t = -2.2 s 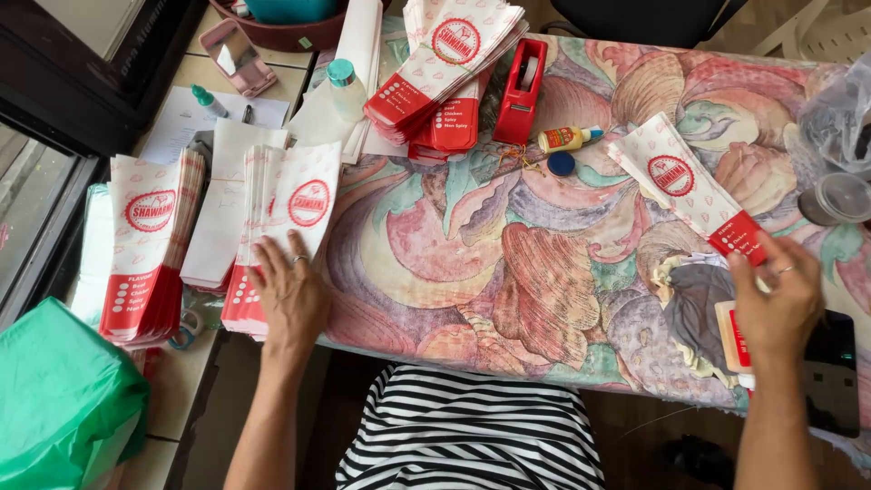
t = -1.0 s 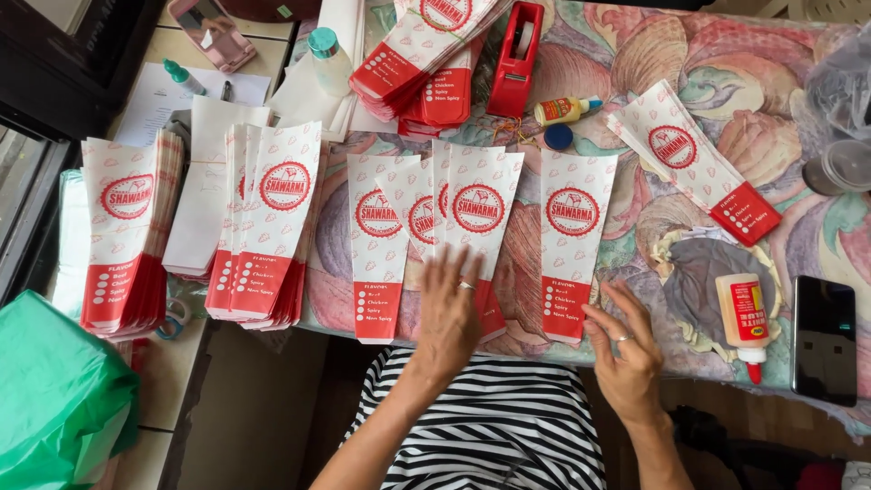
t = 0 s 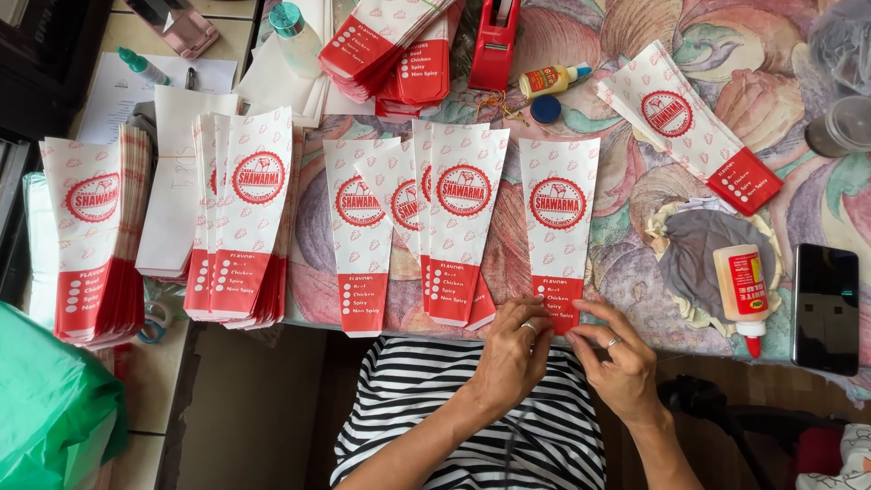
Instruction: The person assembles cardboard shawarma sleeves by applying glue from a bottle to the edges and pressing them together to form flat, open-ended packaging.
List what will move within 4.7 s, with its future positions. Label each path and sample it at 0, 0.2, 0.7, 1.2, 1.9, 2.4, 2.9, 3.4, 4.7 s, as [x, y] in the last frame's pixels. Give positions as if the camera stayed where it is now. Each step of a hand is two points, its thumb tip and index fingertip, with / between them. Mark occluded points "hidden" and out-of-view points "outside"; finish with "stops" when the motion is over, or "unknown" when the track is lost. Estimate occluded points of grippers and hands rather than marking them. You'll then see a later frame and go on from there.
red-and-white shawarma sleeve: [558, 234] [558, 235] [558, 235] [608, 237] [624, 239] [624, 239] [624, 239] [625, 238] [630, 244]
red-and-white shawarma sleeve: [460, 223] [460, 223] [460, 223] [500, 230] [555, 234] [554, 237] [555, 236] [562, 236] [572, 239]
red-and-white shawarma sleeve: [425, 218] [425, 218] [425, 218] [425, 218] [425, 218] [425, 218] [425, 218] [425, 218] [492, 228]
red-and-white shawarma sleeve: [414, 227] [414, 227] [414, 227] [414, 227] [414, 227] [414, 227] [414, 227] [414, 227] [392, 223]
left hand: [553, 327]/[552, 324] [553, 324]/[555, 319] [536, 328]/[558, 318] [511, 327]/[529, 278] [547, 341]/[547, 320] [544, 339]/[543, 329] [545, 324]/[546, 315] [550, 326]/[563, 302] [415, 291]/[410, 255]
right hand: [568, 334]/[571, 328] [570, 330]/[575, 326] [595, 332]/[574, 311] [593, 335]/[596, 313] [557, 341]/[562, 326] [564, 341]/[564, 334] [566, 331]/[568, 323] [621, 329]/[622, 310] [505, 332]/[503, 308]

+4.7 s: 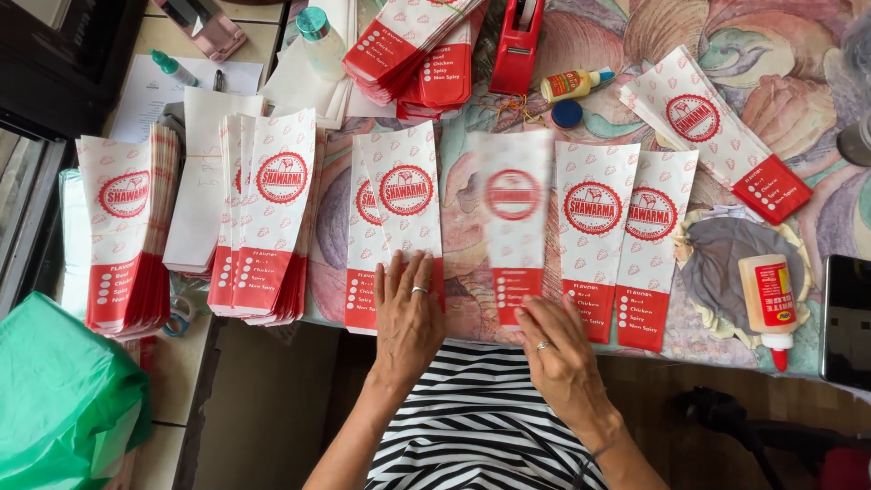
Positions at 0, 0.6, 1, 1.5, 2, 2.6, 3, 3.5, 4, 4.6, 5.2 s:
red-and-white shawarma sleeve: [514, 229] [524, 231] [529, 235] [528, 236] [529, 237] [547, 234] stops
red-and-white shawarma sleeve: [411, 223] [412, 222] [412, 222] [412, 222] [412, 222] [412, 222] [412, 222] [491, 221] [500, 222] [495, 233] [496, 233]
left hand: [432, 291]/[428, 255] [530, 339]/[525, 321] [521, 340]/[524, 328] [519, 324]/[521, 318] [521, 324]/[523, 318] [535, 325]/[547, 307] [482, 302]/[503, 284] [490, 305]/[508, 262] [489, 331]/[492, 308] [485, 335]/[485, 324] [488, 339]/[486, 326]
right hand: [521, 334]/[520, 310] [535, 342]/[537, 323] [540, 341]/[540, 331] [541, 329]/[543, 328] [540, 327]/[543, 314] [585, 341]/[598, 319] [578, 341]/[586, 318] [545, 335]/[545, 313] [507, 335]/[511, 315] [498, 337]/[502, 328] [500, 340]/[502, 329]

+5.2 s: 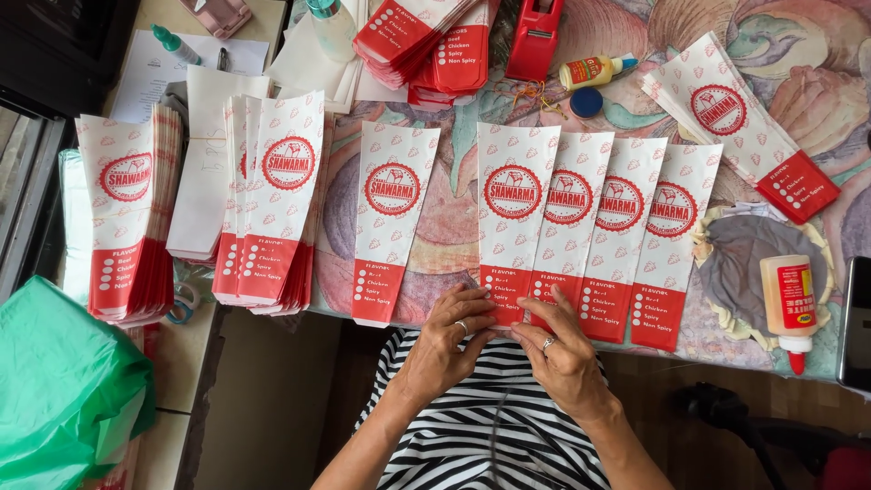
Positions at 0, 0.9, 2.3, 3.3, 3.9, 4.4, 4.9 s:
red-and-white shawarma sleeve: [386, 222] [386, 222] [461, 217] [460, 219] [460, 217] [460, 219] [461, 225]
left hand: [499, 334]/[498, 321] [486, 317]/[496, 307] [446, 324]/[447, 300] [454, 307]/[447, 300] [445, 310]/[437, 313] [444, 308]/[441, 300] [298, 265]/[260, 233]
right hand: [511, 335]/[513, 324] [520, 323]/[518, 316] [458, 327]/[461, 308] [461, 310]/[467, 308] [461, 311]/[466, 312] [468, 311]/[466, 309] [466, 316]/[463, 302]

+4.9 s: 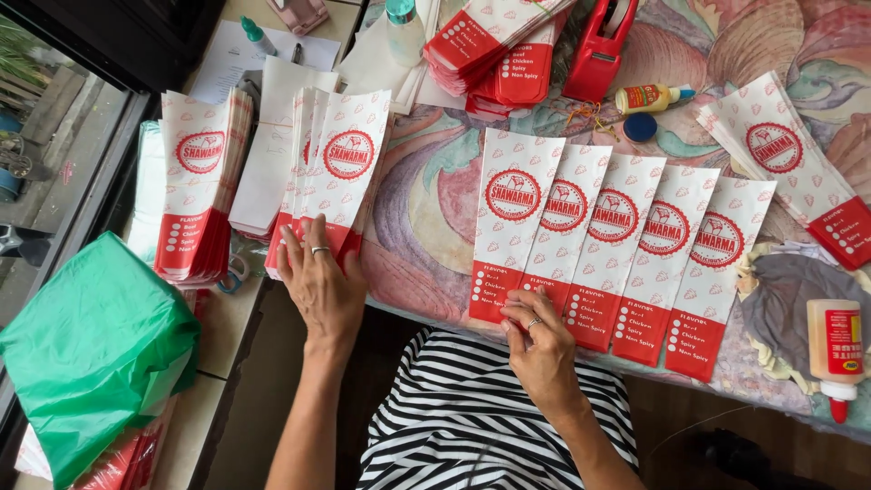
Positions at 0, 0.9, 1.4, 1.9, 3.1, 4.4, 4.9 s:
red-and-white shawarma sleeve: [338, 189] [478, 224] [469, 220] stops
red-and-white shawarma sleeve: hidden [378, 203] [378, 203] [378, 203] [376, 204] [417, 214] [417, 216]
left hand: [348, 253]/[318, 218] [463, 293]/[463, 265] [448, 293]/[451, 272] [436, 318]/[442, 300] [395, 278]/[399, 248] [389, 302]/[392, 296] [390, 289]/[392, 285]
right hand: [503, 322]/[503, 308] [503, 325]/[499, 307] [501, 323]/[487, 309] [453, 320]/[455, 306] [459, 310]/[457, 298] [406, 307]/[411, 302] [408, 299]/[415, 298]

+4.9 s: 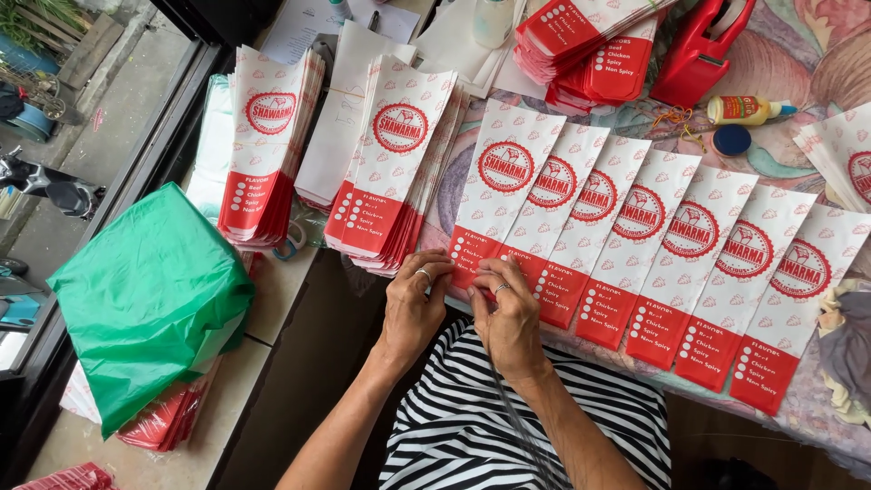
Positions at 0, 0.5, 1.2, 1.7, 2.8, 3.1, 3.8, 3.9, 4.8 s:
white glue bottle with red nozzle: outside outside outside outside [816, 427] [837, 438] [833, 435] [824, 431] outside
red-and-white shawarma sleeve: [494, 200] [499, 199] [474, 190] stops
left hand: [450, 272]/[454, 269] [446, 272]/[459, 267] [666, 354]/[685, 343] [722, 369]/[724, 366] [708, 386]/[733, 363] [705, 381]/[731, 364] [717, 370]/[734, 366] [715, 369]/[735, 364] [675, 339]/[719, 339]
right hand: [468, 284]/[475, 284] [480, 291]/[478, 282] [855, 398]/outside outside [778, 424]/[835, 438] [800, 435]/[861, 457] [795, 431]/[854, 453] [788, 429]/[846, 447] [851, 464]/outside

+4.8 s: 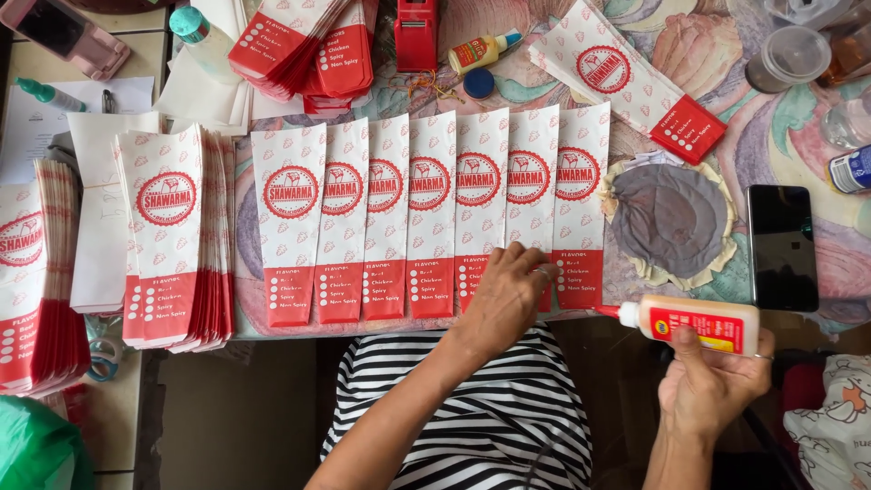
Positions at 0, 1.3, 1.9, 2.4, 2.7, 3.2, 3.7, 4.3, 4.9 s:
white glue bottle with red nozzle: [690, 323] [583, 309] [582, 308] [591, 308] [556, 309] [557, 310] [545, 308] [523, 308] [544, 305]
left hand: [521, 283]/[554, 268] [524, 294]/[530, 286] [511, 295]/[530, 287] [458, 287]/[475, 286] [471, 301]/[474, 295] [464, 317]/[476, 292] [474, 317]/[477, 291] [476, 306]/[481, 288] [412, 291]/[423, 290]
right hand: [681, 330]/[727, 330] [568, 316]/[609, 304] [567, 316]/[608, 304] [580, 318]/[625, 305] [542, 317]/[581, 304] [545, 319]/[582, 302] [533, 318]/[569, 301] [511, 319]/[546, 301] [536, 313]/[577, 296]

